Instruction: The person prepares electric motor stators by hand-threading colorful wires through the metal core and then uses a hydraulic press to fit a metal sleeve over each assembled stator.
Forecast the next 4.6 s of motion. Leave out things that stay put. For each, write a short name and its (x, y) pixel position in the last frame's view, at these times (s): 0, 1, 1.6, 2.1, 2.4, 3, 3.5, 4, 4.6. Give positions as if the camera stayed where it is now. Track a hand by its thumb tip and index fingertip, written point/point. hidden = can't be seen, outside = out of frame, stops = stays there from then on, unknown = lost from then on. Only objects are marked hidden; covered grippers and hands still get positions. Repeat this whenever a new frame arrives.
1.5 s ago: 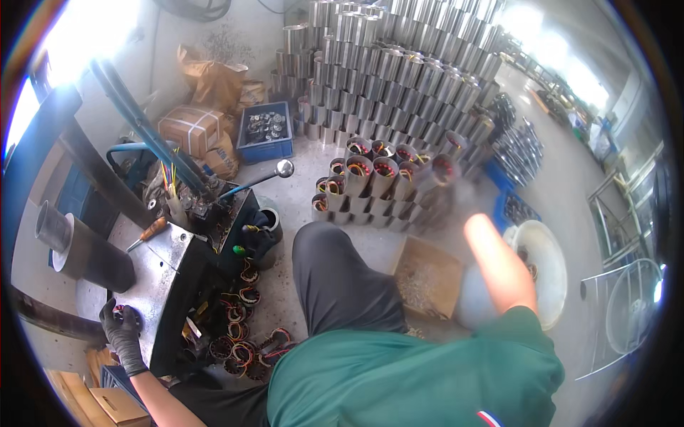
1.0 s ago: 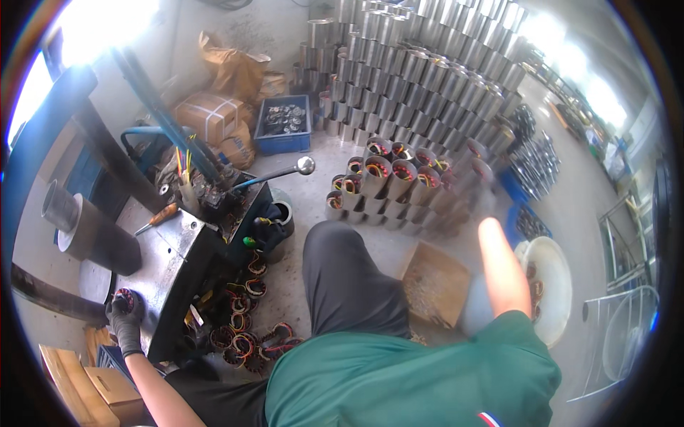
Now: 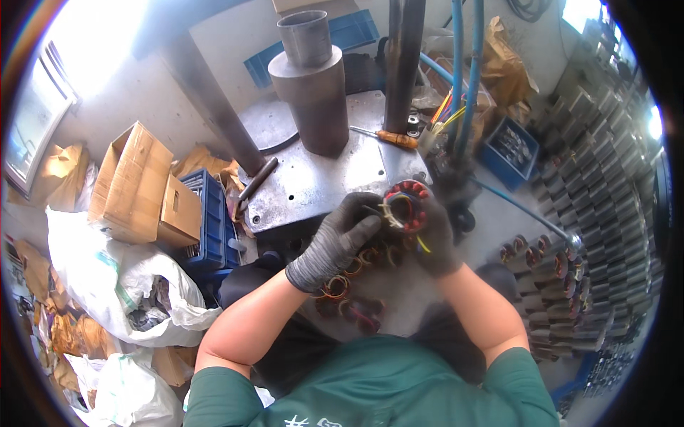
wound motor stator with colored wires: (405, 207) (409, 225) (382, 195) (391, 202) (384, 202) (389, 206) (387, 203) (374, 191) (313, 162)
left hand: (376, 215)/(379, 201) (412, 231)/(402, 193) (375, 194)/(389, 190) (375, 196)/(397, 197) (363, 190)/(389, 188) (386, 208)/(390, 201) (381, 205)/(385, 198) (371, 197)/(364, 179) (306, 167)/(311, 152)
right hand: (427, 197)/(405, 176) (433, 211)/(406, 191) (428, 201)/(410, 191) (399, 218)/(403, 201) (399, 219)/(401, 212) (401, 211)/(400, 209) (398, 219)/(401, 210) (403, 221)/(403, 202) (405, 194)/(398, 184)

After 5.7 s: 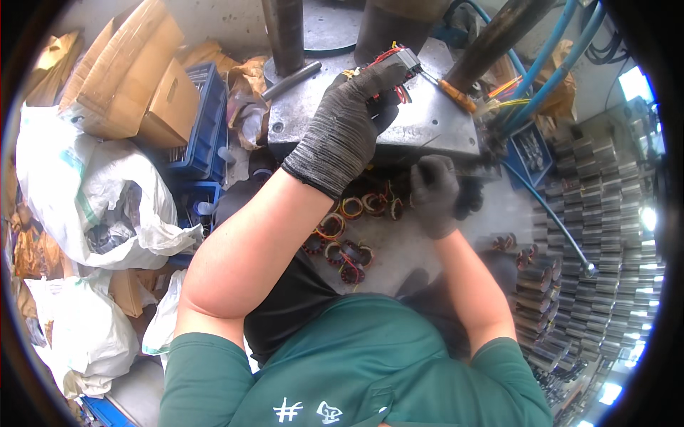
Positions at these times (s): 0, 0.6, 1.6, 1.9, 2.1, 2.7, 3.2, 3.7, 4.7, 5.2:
wound motor stator with colored wires: (393, 68) (401, 73) (439, 153) (434, 151) (437, 152) (440, 157) (436, 162) (438, 158) (443, 161) (446, 161)
thin metal rod: hidden hidden (518, 188) (504, 196) (506, 185) (514, 190) (509, 195) (516, 192) (518, 188) (519, 193)
left hand: (388, 69)/(384, 71) (416, 86)/(397, 72) (433, 186)/(448, 107) (433, 188)/(438, 107) (433, 182)/(445, 107) (432, 193)/(449, 117) (433, 202)/(441, 121) (441, 204)/(444, 117) (445, 208)/(445, 121) (438, 188)/(460, 116)
right hand: (417, 164)/(424, 156) (473, 133)/(471, 121) (514, 188)/(497, 173) (515, 193)/(492, 182) (515, 191)/(495, 181) (506, 184)/(494, 174) (506, 191)/(493, 179) (518, 191)/(504, 174) (520, 193)/(509, 175) (526, 202)/(514, 189)

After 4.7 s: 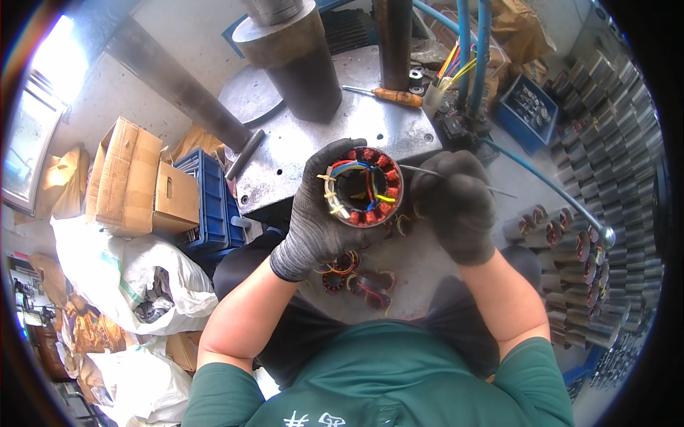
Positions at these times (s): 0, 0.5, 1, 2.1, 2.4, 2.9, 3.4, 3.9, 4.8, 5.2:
wound motor stator with colored wires: (363, 187) (364, 187) (367, 187) (376, 189) (360, 181) (365, 187) (315, 167) (270, 139) (229, 126) (220, 131)
thin metal rod: (457, 179) (458, 187) (459, 208) (464, 214) (469, 185) (458, 215) (452, 195) (417, 161) hidden hidden
left hand: (386, 231)/(351, 146) (379, 211)/(349, 139) (378, 210)/(360, 148) (357, 204)/(375, 162) (387, 224)/(337, 136) (388, 220)/(349, 138) (364, 208)/(318, 126) (242, 138)/(314, 115) (220, 135)/(286, 92) (214, 140)/(282, 98)
right hand: (460, 185)/(441, 169) (470, 193)/(452, 183) (434, 208)/(427, 197) (431, 197)/(432, 193) (437, 165)/(426, 154) (420, 194)/(411, 169) (438, 185)/(427, 164) (424, 173)/(416, 156) (371, 148)/(371, 127) (496, 201)/(492, 184)

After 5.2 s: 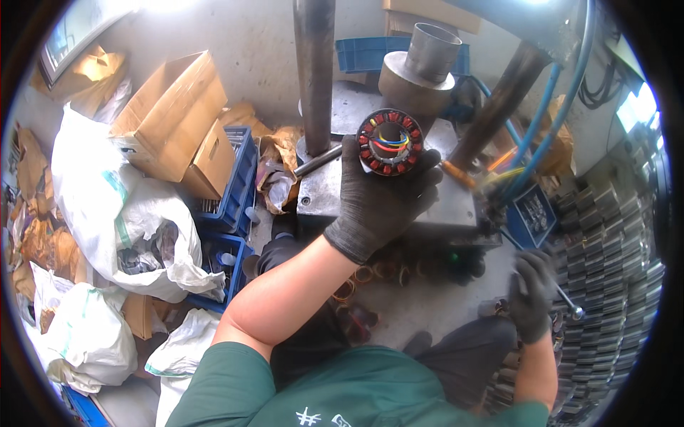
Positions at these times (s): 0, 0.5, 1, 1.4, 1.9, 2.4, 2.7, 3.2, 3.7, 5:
wound motor stator with colored wires: (390, 142) (417, 143) (463, 32) (448, 13) (451, 23) (438, 24) stops
shiny steel sleeve: hidden hidden hidden hidden hidden hidden hidden (258, 267) (250, 269) (374, 25)
blue press lever with ball knob: (543, 272) (549, 258) (554, 202) (556, 207) (552, 213) (547, 246) (543, 256) (537, 248) (540, 252) (556, 217)
left hand: (339, 136)/(416, 139) (351, 132)/(414, 136) (431, 44)/(423, 22) (439, 27)/(408, 2) (439, 34)/(415, 15) (426, 38)/(400, 16) (405, 65)/(364, 33) (238, 246)/(230, 236) (258, 280)/(249, 271) (368, 36)/(364, 24)
right hand: (517, 274)/(520, 261) (585, 279)/(596, 269) (591, 208)/(613, 203) (591, 209)/(616, 203) (593, 211)/(607, 199) (593, 230)/(598, 219) (575, 257)/(580, 261) (578, 271)/(575, 260) (575, 266)/(580, 242) (601, 210)/(604, 204)

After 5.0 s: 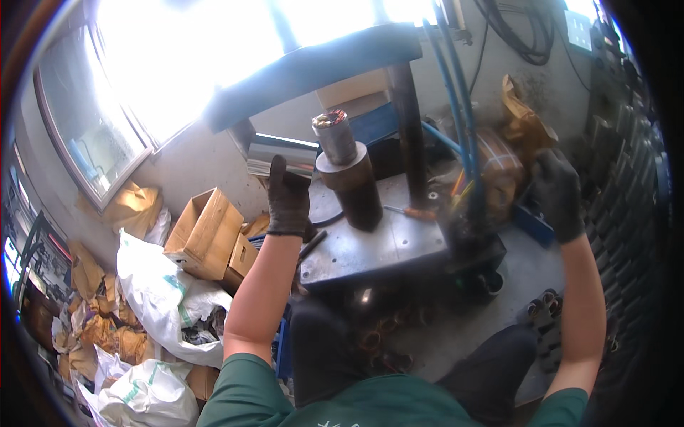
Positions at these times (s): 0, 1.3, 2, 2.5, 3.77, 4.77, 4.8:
shiny steel sleeve: (282, 157) (324, 96) (323, 96) (326, 95) (331, 101) stops
blue press lever with ball knob: (513, 201) (511, 206) (505, 261) (503, 250) (508, 276) stops
left hand: (287, 161)/(287, 151) (335, 93)/(316, 85) (340, 101)/(306, 93) (342, 102)/(312, 92) (347, 125)/(336, 122) (352, 126)/(338, 119) (356, 124)/(342, 117)
right hand: (537, 164)/(538, 156) (524, 191)/(527, 179) (522, 303)/(520, 286) (523, 278)/(521, 262) (519, 326)/(528, 325) (524, 326)/(523, 320) (525, 332)/(525, 327)

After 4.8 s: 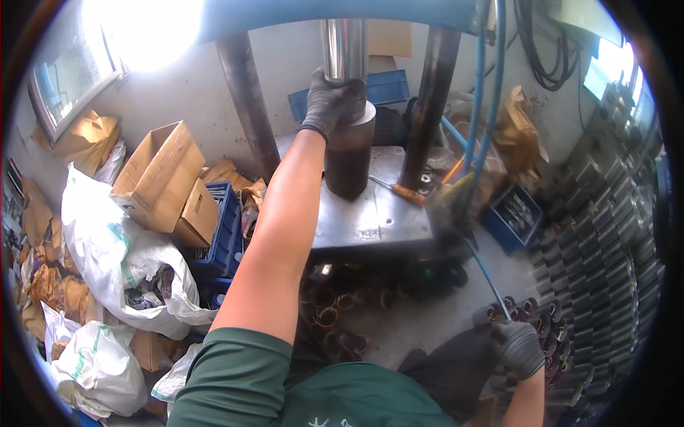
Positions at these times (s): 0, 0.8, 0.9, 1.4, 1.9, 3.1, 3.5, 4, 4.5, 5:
shiny steel sleeve: (344, 51) (334, 55) (331, 56) (334, 58) (335, 63) (335, 74) stops
blue press lever with ball knob: (489, 281) (492, 254) (482, 269) (484, 279) (484, 277) (487, 266) (488, 273) (488, 272) (488, 272) (496, 253)
left hand: (363, 81)/(345, 69) (354, 91)/(324, 65) (352, 91)/(324, 67) (353, 88)/(323, 70) (352, 82)/(326, 72) (351, 86)/(329, 82) (351, 87)/(328, 82) (353, 90)/(330, 83) (351, 91)/(328, 82) (355, 87)/(322, 74)
right hand: (495, 336)/(495, 331) (512, 267)/(521, 244) (492, 326)/(491, 312) (488, 328)/(497, 331) (492, 324)/(498, 325) (504, 311)/(501, 306) (500, 323)/(498, 318) (503, 322)/(498, 313) (504, 324)/(499, 316) (530, 257)/(531, 247)

